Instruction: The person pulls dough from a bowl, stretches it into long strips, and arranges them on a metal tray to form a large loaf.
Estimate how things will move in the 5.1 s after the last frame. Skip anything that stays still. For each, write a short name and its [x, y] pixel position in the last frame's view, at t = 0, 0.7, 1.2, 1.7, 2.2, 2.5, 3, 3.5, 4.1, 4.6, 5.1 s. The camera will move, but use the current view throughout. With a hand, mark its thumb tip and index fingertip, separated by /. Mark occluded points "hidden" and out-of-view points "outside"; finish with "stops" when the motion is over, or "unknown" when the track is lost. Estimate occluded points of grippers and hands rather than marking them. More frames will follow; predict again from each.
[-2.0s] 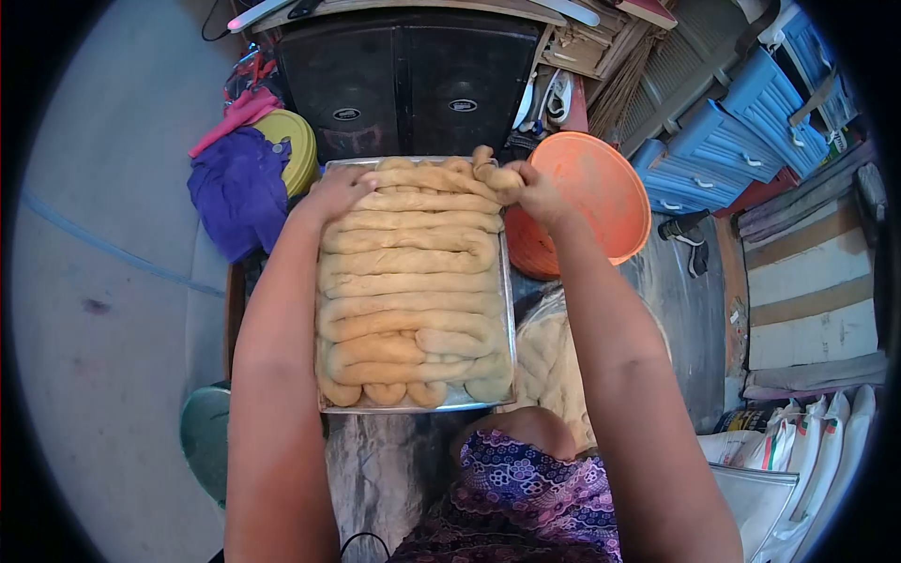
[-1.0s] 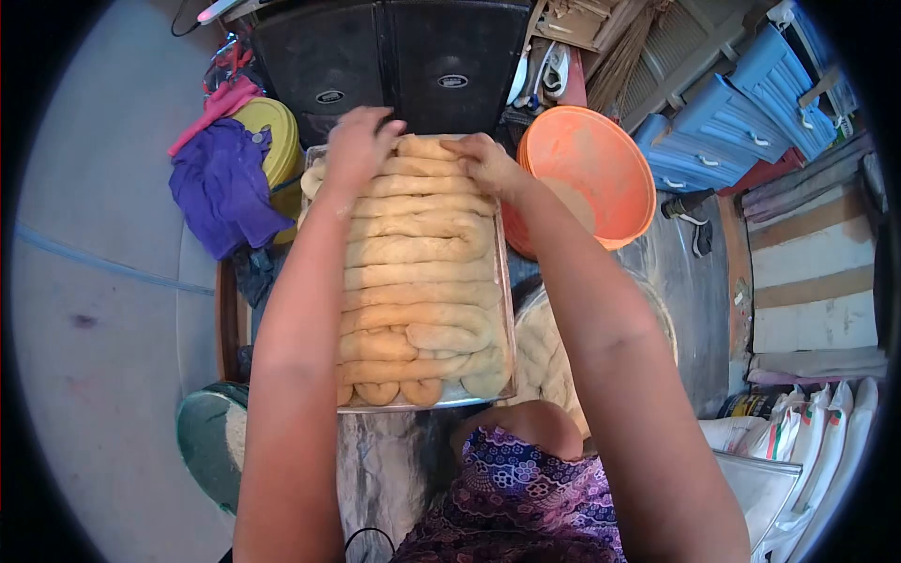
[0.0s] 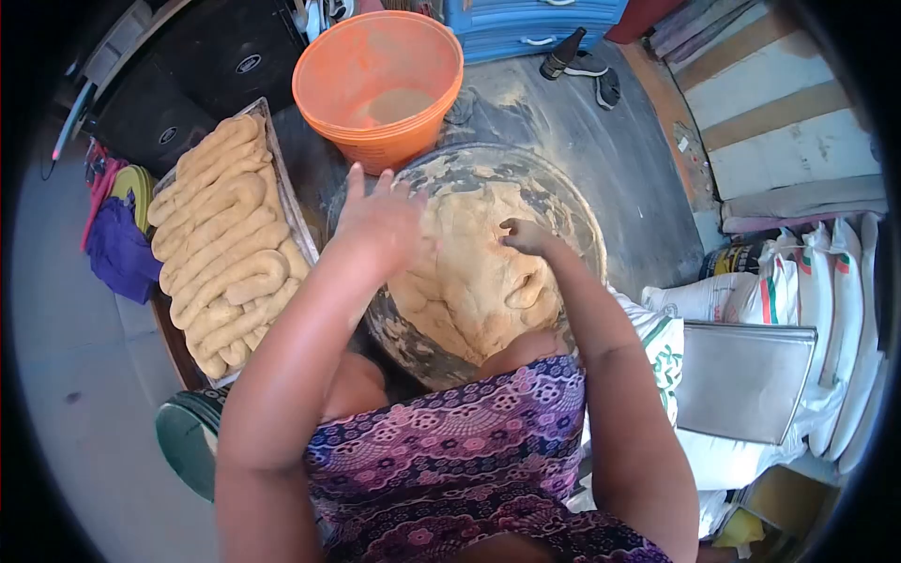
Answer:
long dough strip: hidden [468, 249] [547, 239] [490, 239] [405, 144] [526, 185] [489, 197] [510, 201] [480, 197] [480, 200] [481, 204]
left hand: [435, 243]/[417, 190] [431, 289]/[413, 249] [439, 276]/[425, 233] [505, 196]/[489, 212] [448, 151]/[447, 149] [504, 189]/[491, 180] [458, 226]/[427, 183] [484, 242]/[469, 203] [450, 251]/[435, 214] stops
right hand: [497, 246]/[499, 228] [473, 248]/[463, 241] [594, 277]/[576, 246] [529, 187]/[523, 169] [498, 231]/[506, 214] [588, 228]/[585, 213] [525, 283]/[544, 265] [480, 326]/[472, 313] [510, 256]/[522, 241] [547, 274]/[544, 263] [510, 314]/[512, 289]

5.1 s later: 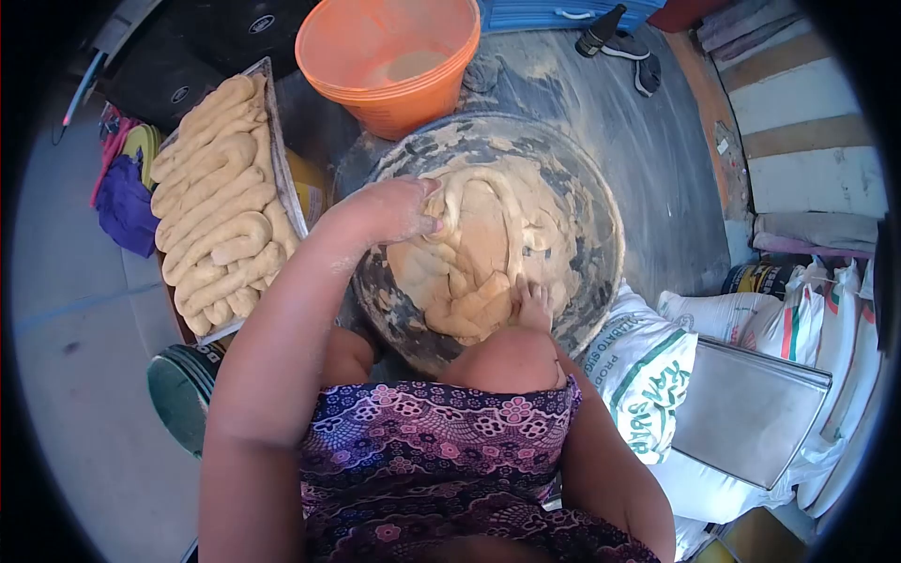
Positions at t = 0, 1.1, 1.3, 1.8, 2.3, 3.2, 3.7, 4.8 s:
long dough strip: [493, 179] [375, 166] [292, 164] outside [346, 106] [212, 241] [204, 213] [234, 180]

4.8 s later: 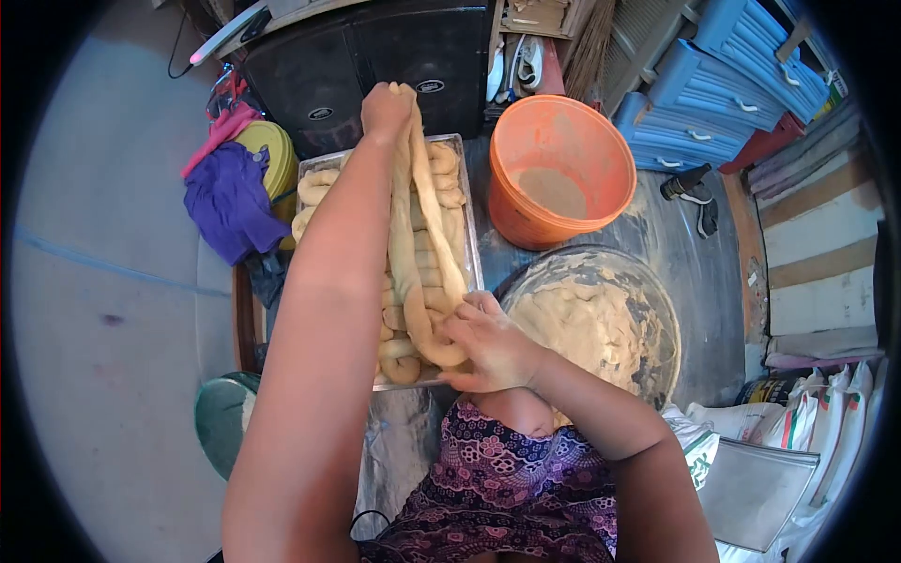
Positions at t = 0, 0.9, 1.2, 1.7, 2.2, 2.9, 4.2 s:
long dough strip: hidden hidden hidden hidden [577, 366] [646, 358] [793, 266]
left hand: [407, 90]/[393, 94] [415, 122]/[383, 109] [415, 135]/[394, 122] [450, 159]/[418, 125] [616, 354]/[612, 310] [639, 379]/[652, 343] [809, 301]/[799, 268]
right hand: [460, 372]/[448, 349] [449, 376]/[436, 364] [441, 348]/[433, 303] [466, 353]/[450, 298] [582, 370]/[578, 349] [632, 367]/[635, 353] [687, 329]/[684, 290]

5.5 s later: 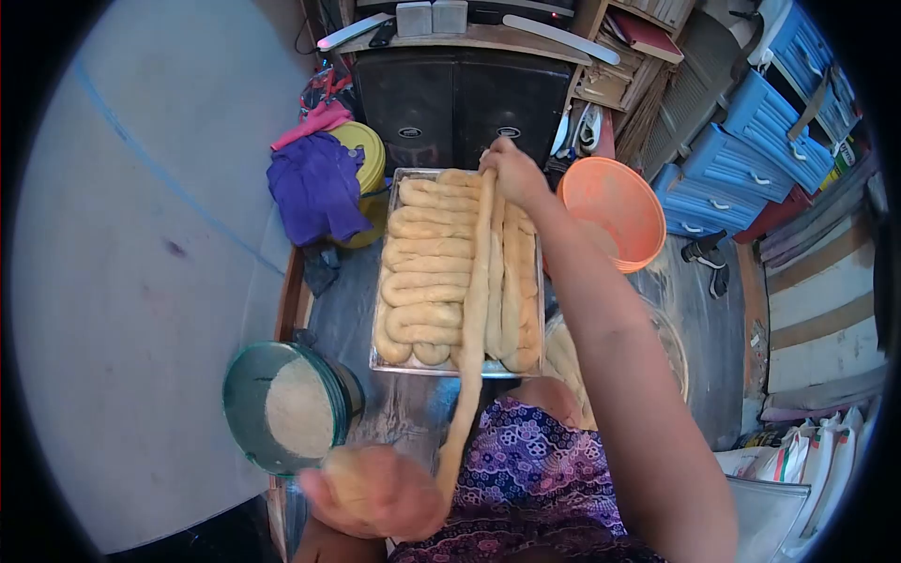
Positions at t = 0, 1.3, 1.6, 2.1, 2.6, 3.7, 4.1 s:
long dough strip: [476, 310] [489, 225] [473, 254] stops
long dough strip: hidden hidden hidden hidden [586, 395] [720, 322] [667, 334]
left hand: [280, 475]/[367, 517] [499, 256]/[470, 228] [623, 317]/[601, 270] [651, 330]/[639, 295] [649, 352]/[641, 323] [671, 329]/[663, 314] [697, 316]/[685, 314]
right hand: [493, 177]/[483, 173] [564, 349]/[553, 316] [649, 361]/[652, 346] [584, 403]/[592, 386] [584, 409]/[584, 401] [758, 343]/[753, 322] [657, 352]/[642, 330]

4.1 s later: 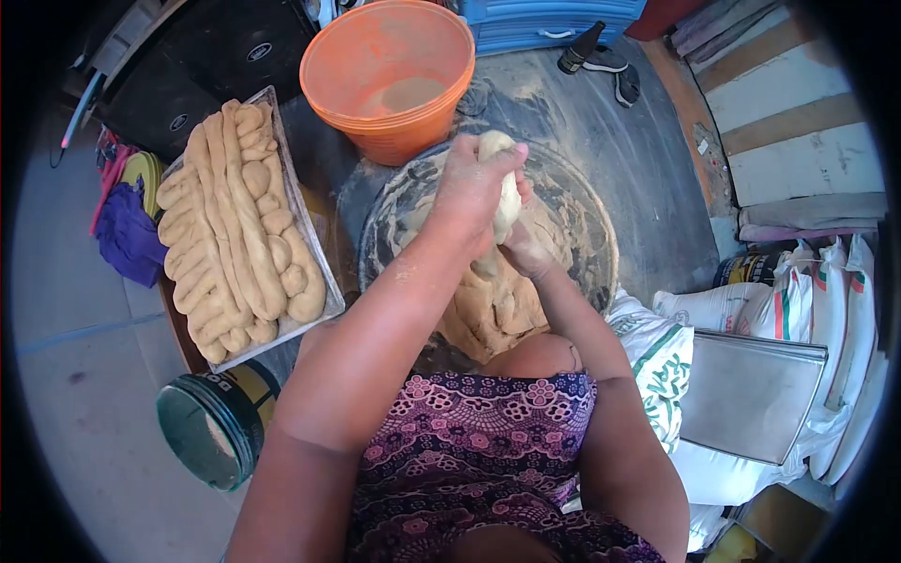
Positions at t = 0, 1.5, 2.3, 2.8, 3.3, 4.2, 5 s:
long dough strip: [504, 190] [484, 231] [521, 239] [656, 86] [329, 160] [197, 242] [197, 237]
left hand: [529, 146]/[512, 148] [476, 220]/[451, 182] [485, 256]/[513, 190] [640, 127]/[597, 58] unknown
right hand: [502, 222]/[482, 191] [511, 261]/[524, 240] [527, 255]/[523, 222] [691, 135]/[653, 35] unknown

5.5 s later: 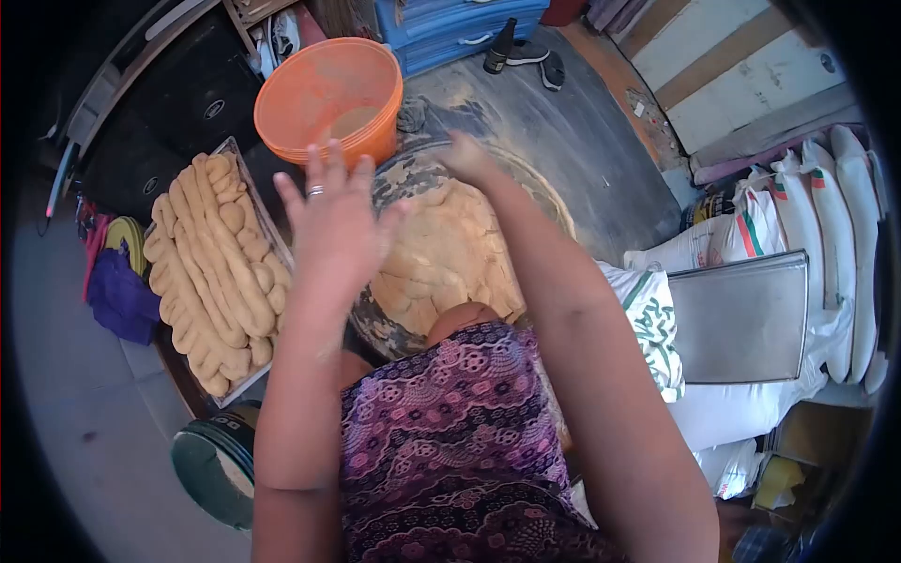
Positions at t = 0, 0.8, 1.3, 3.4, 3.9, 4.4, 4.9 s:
long dough strip: hidden [515, 328] [500, 221] [447, 223] [462, 229] [463, 233] [424, 201]
left hand: [387, 205]/[350, 162] [437, 242]/[424, 204] [482, 199]/[467, 213] [395, 223]/[386, 199] [404, 225]/[396, 199] [410, 230]/[401, 201] [408, 160]/[433, 190]
right hand: [428, 159]/[439, 144] [505, 310]/[501, 301] [514, 216]/[486, 201] [456, 307]/[450, 304] [437, 248]/[428, 234] [441, 271]/[432, 243] [442, 231]/[426, 208]

